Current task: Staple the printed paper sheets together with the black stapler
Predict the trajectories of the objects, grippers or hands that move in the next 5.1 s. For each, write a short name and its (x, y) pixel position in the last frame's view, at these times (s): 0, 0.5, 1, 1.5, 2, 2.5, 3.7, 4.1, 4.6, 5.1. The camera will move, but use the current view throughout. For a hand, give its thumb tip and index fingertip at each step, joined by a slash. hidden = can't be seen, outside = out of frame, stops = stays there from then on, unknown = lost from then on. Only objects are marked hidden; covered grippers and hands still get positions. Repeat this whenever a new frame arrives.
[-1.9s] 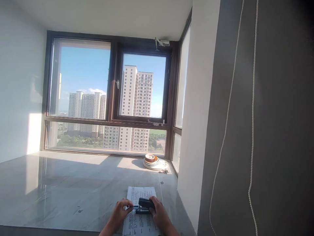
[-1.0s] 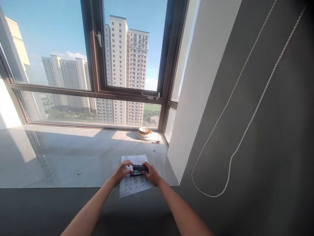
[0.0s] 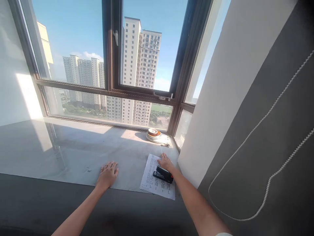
black stapler: (163, 174) (163, 174) (163, 174) (163, 174) (163, 174) (157, 169) (160, 170) (160, 170) (163, 168) (161, 167)
printed paper sheets: (158, 176) (141, 168) (123, 168) (138, 175) (140, 174) (139, 175) (136, 172) (134, 172) (138, 177) (140, 180)
left hand: (117, 168)/(117, 163) (115, 167)/(116, 164) (104, 164)/(107, 163) (112, 165)/(114, 167) (124, 173)/(128, 168) (125, 170)/(127, 169) (123, 168)/(127, 167) (125, 162)/(127, 160) (129, 168)/(130, 165) (131, 170)/(131, 167)
right hand: (158, 159)/(161, 154) (142, 153)/(144, 149) (121, 153)/(122, 147) (136, 156)/(137, 150) (144, 153)/(141, 152) (160, 171)/(158, 165) (162, 172)/(159, 166) (163, 171)/(159, 165) (164, 169)/(162, 163) (161, 169)/(159, 162)

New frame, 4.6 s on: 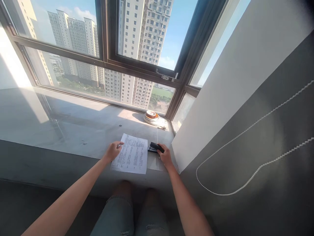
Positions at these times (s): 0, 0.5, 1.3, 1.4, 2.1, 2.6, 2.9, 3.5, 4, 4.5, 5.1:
black stapler: (156, 148) (154, 147) (151, 148) (151, 147) (150, 148) (150, 148) (151, 148) (150, 147) (152, 147) stops
printed paper sheets: (132, 154) (133, 156) (136, 160) (136, 159) (136, 159) (135, 159) (136, 159) (135, 159) (135, 157) stops
left hand: (123, 145)/(125, 143) (125, 147)/(126, 145) (126, 149)/(126, 151) (126, 149)/(126, 150) (127, 150)/(127, 150) (127, 149)/(127, 150) (128, 149)/(127, 150) (127, 149)/(127, 150) (126, 147)/(126, 148) stops
right hand: (158, 149)/(156, 144) (154, 149)/(153, 143) (152, 151)/(149, 142) (153, 151)/(149, 142) (153, 151)/(147, 144) (154, 152)/(147, 145) (156, 152)/(149, 144) (155, 152)/(148, 144) (155, 150)/(150, 142) stops

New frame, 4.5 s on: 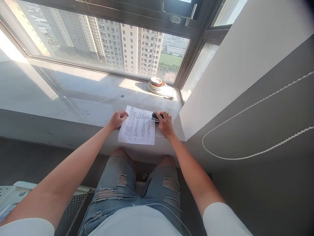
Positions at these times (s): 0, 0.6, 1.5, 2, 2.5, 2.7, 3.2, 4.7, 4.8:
black stapler: (157, 117) (156, 117) (160, 120) (159, 120) (158, 121) (158, 121) (158, 121) (164, 120) (164, 119)
right hand: (160, 119)/(154, 111) (158, 119)/(154, 112) (154, 120)/(152, 117) (153, 121)/(152, 119) (152, 121)/(152, 120) (153, 122)/(152, 121) (152, 121)/(151, 120) (163, 121)/(166, 122) (163, 121)/(166, 122)

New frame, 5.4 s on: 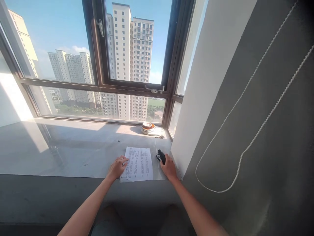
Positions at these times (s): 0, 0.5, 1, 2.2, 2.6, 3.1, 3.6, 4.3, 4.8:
black stapler: (161, 157) (160, 156) (159, 155) (157, 153) (136, 160) stops
right hand: (162, 161)/(163, 156) (160, 160)/(162, 158) (160, 159)/(162, 156) (158, 157)/(159, 154) (139, 163)/(139, 158) (143, 159)/(140, 157) stops

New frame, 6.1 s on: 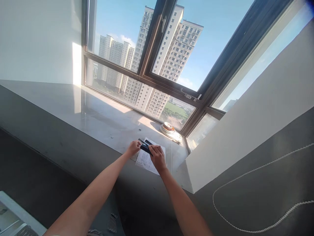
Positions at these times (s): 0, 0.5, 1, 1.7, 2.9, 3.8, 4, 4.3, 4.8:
black stapler: (147, 147) (147, 148) (154, 148) (156, 151) stops
left hand: (141, 147)/(140, 146) (142, 144)/(139, 145) (144, 144)/(142, 150) (145, 152)/(140, 156) (146, 151)/(143, 154) (145, 144)/(141, 150) (141, 136)/(140, 140) (143, 133)/(143, 130) (140, 134)/(142, 132)
right hand: (151, 152)/(147, 145) (150, 153)/(144, 148) (155, 151)/(156, 148) (144, 153)/(142, 150) (176, 145)/(176, 144) (175, 161)/(174, 159) stops

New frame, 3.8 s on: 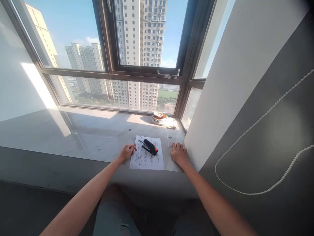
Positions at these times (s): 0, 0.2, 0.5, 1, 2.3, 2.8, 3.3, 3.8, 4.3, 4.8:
small strip of staples: (130, 130) (130, 130) (130, 128) hidden hidden hidden (132, 141) hidden hidden hidden
left hand: (136, 143)/(135, 150) (132, 137)/(132, 140) (133, 133)/(133, 129) (131, 134)/(133, 132) (125, 146)/(128, 147) (128, 146)/(132, 145) (130, 143)/(134, 143) (139, 143)/(142, 142) (140, 145)/(143, 146) (139, 146)/(142, 147)
right hand: (173, 148)/(172, 146) (173, 148)/(172, 145) (174, 148)/(172, 146) (174, 148)/(173, 146) (174, 148)/(173, 147) (148, 147)/(150, 142) (149, 149)/(149, 145) (151, 150)/(149, 144) stops

